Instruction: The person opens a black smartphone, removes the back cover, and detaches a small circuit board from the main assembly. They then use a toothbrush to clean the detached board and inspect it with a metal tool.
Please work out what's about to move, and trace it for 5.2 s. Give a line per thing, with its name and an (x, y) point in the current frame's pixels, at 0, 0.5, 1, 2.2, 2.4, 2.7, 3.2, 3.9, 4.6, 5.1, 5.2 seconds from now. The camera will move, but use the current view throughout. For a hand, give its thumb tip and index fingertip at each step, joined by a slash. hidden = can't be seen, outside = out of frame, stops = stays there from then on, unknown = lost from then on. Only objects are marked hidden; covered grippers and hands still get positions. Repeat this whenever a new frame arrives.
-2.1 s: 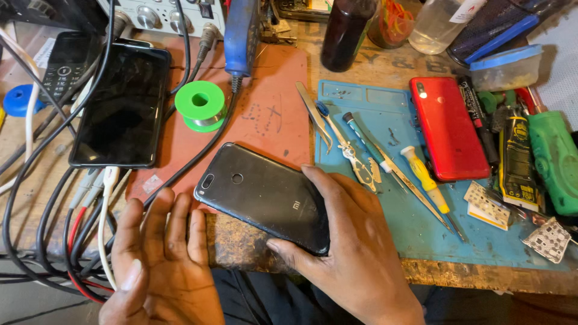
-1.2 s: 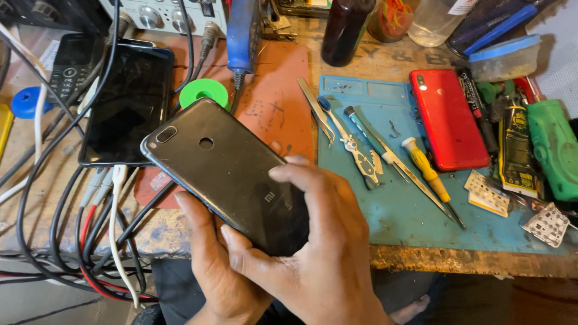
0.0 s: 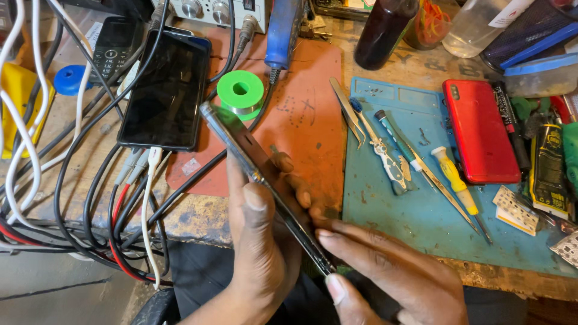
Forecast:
black smartphone (main assembly): (266, 188) (292, 162) (290, 165) (329, 200) (331, 210) (349, 232) (324, 175) (301, 174) (280, 184) (301, 191) (310, 204)
black phone back cover: (273, 185) (301, 158) (301, 162) hidden hidden hidden (327, 169) (317, 153) (387, 134) (336, 144) (336, 144)
small black speaker module: hidden hidden hidden hidden hidden hidden hidden hidden (268, 110) (321, 121) (355, 140)
left hand: (253, 191)/(253, 134) (323, 177)/(237, 101) (325, 182)/(237, 106) (324, 248)/(310, 125) (315, 257)/(343, 139) (319, 267)/(384, 175) (328, 196)/(256, 81) (256, 151)/(305, 109) (253, 164)/(306, 137) (282, 159)/(351, 161) (295, 166)/(353, 184)
right hand: (337, 271)/(332, 228) (354, 257)/(358, 217) (342, 247)/(352, 204) (444, 253)/(434, 196) (424, 242)/(420, 185) (423, 241)/(430, 180) (417, 254)/(428, 227) (367, 243)/(381, 225) (464, 180)/(473, 151) (420, 172)/(441, 148) (412, 176)/(418, 149)

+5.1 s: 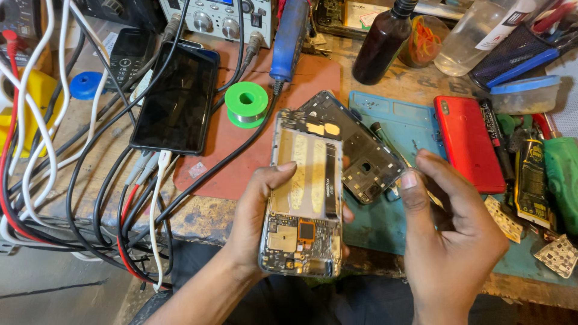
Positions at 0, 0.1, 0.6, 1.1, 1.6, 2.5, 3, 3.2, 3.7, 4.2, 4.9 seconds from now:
black smartphone (main assembly): (304, 191) (311, 204) (329, 152) (282, 153) (282, 152) (278, 152) (275, 151) (275, 151) (270, 150) (276, 150) (290, 183)
small black speaker module: (323, 129) (352, 147) (364, 197) (291, 213) (291, 217) (364, 137) stops
small circuit board: hidden hidden hidden hidden hidden (292, 220) (267, 225) (267, 225) (295, 214) (318, 201) (347, 199)
left hand: (288, 162)/(350, 165) (298, 169)/(351, 187) (225, 115)/(325, 139) (253, 138)/(301, 132) (253, 141)/(300, 136) (217, 132)/(294, 129) (217, 133)/(293, 131) (216, 133)/(292, 132) (209, 138)/(284, 123) (223, 151)/(271, 121) (283, 222)/(236, 153)
right hand: (410, 176)/(429, 156) (403, 180)/(409, 156) (381, 199)/(386, 154) (302, 238)/(305, 195) (293, 236)/(299, 202) (365, 202)/(370, 167) (275, 239)/(277, 207) (270, 235)/(273, 207) (332, 221)/(366, 191) (286, 233)/(358, 162) (325, 236)/(365, 159)

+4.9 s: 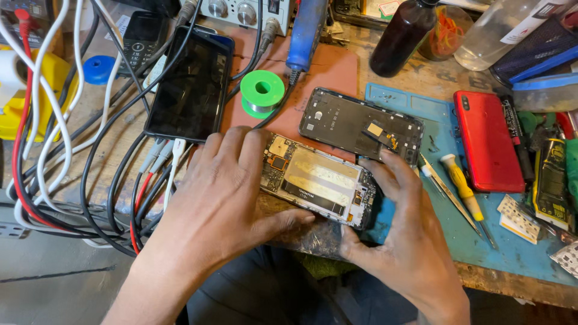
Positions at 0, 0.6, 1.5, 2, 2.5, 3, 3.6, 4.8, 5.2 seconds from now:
small circuit board: (366, 194) (367, 188) (366, 182) stops
teal precision screwdriver: (424, 170) (440, 175) (493, 167) (479, 165) (472, 162) (481, 143) (515, 169) (420, 130) (420, 125)
left hand: (305, 216)/(259, 144) (335, 218)/(310, 139) (365, 222)/(347, 158) outside outside outside (377, 225)/(355, 178) (367, 218)/(357, 180) (364, 218)/(354, 181)
right hand: (345, 231)/(392, 154) (426, 170)/(435, 152) (498, 195)/(512, 171) (501, 190)/(512, 177) (498, 190)/(509, 175) (511, 199)/(514, 180) (484, 185)/(560, 179) (401, 139)/(450, 115) (395, 153)/(446, 121)

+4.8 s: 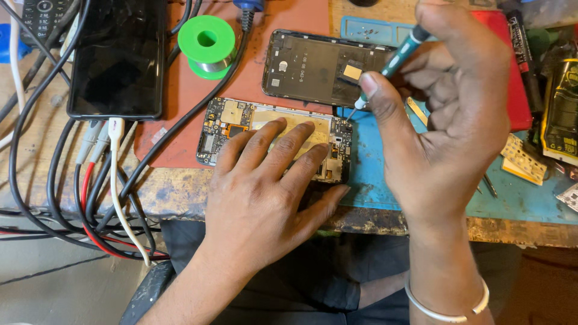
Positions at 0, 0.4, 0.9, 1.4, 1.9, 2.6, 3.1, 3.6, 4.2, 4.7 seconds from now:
teal precision screwdriver: (393, 65) (394, 58) (400, 59) (400, 55) (400, 57) (433, 55) (443, 46) (459, 51) (450, 48) (448, 91)
right hand: (370, 83)/(431, 35) (366, 103)/(427, 45) (380, 91)/(441, 42) (371, 99)/(439, 47) (371, 101)/(439, 47) (397, 94)/(490, 52) (410, 72)/(441, 44) (428, 77)/(453, 51) (419, 77)/(439, 50) (421, 126)/(518, 81)

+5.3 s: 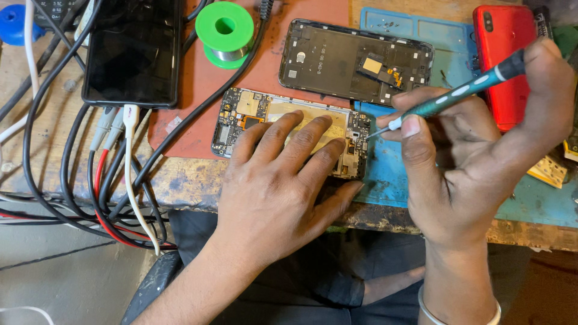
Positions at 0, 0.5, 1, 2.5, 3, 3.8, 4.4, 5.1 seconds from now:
black smartphone (main assembly): (291, 133) (292, 133) (291, 133) (291, 132) (290, 132) (291, 131) (287, 133) (274, 135)
teal precision screwdriver: (456, 94) (437, 93) (444, 91) (443, 94) (470, 84) (484, 11) (430, 72) (447, 103)
left hand: (354, 186)/(337, 138) (354, 186)/(337, 138) (353, 186)/(336, 139) (353, 186)/(336, 139) (353, 186)/(335, 139) (353, 184)/(338, 138) (349, 185)/(333, 140) (339, 191)/(317, 148)
right hand: (410, 125)/(541, 61) (421, 120)/(503, 86) (414, 117)/(509, 76) (410, 129)/(517, 81) (433, 113)/(540, 64) (461, 48)/(503, 1) (423, 103)/(416, 90) (364, 122)/(427, 105)

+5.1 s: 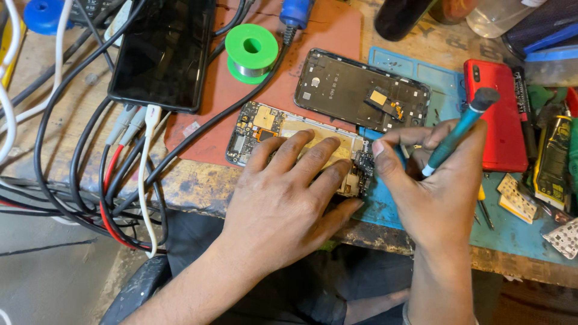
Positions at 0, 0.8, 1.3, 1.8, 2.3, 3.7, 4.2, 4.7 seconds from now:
black smartphone (main assembly): (301, 150) (308, 147) (309, 142) stops
small circuit board: (366, 162) (403, 161) (381, 178) (378, 179) (377, 181) stops
teal precision screwdriver: (453, 140) (512, 174) (491, 186) (493, 217) (493, 220) (491, 218) (488, 216) (491, 211)
left hand: (353, 207)/(337, 166) (333, 195)/(340, 159) (359, 203)/(355, 171) (352, 193)/(352, 170) (351, 194)/(350, 172) (351, 192)/(349, 171) (348, 192)/(348, 172) (352, 197)/(350, 167)
right hand: (379, 147)/(435, 139) (423, 162)/(476, 174) (410, 184)/(456, 191) (391, 198)/(460, 202) (391, 199)/(460, 203) (390, 198)/(457, 203) (397, 194)/(456, 203) (405, 193)/(453, 207)

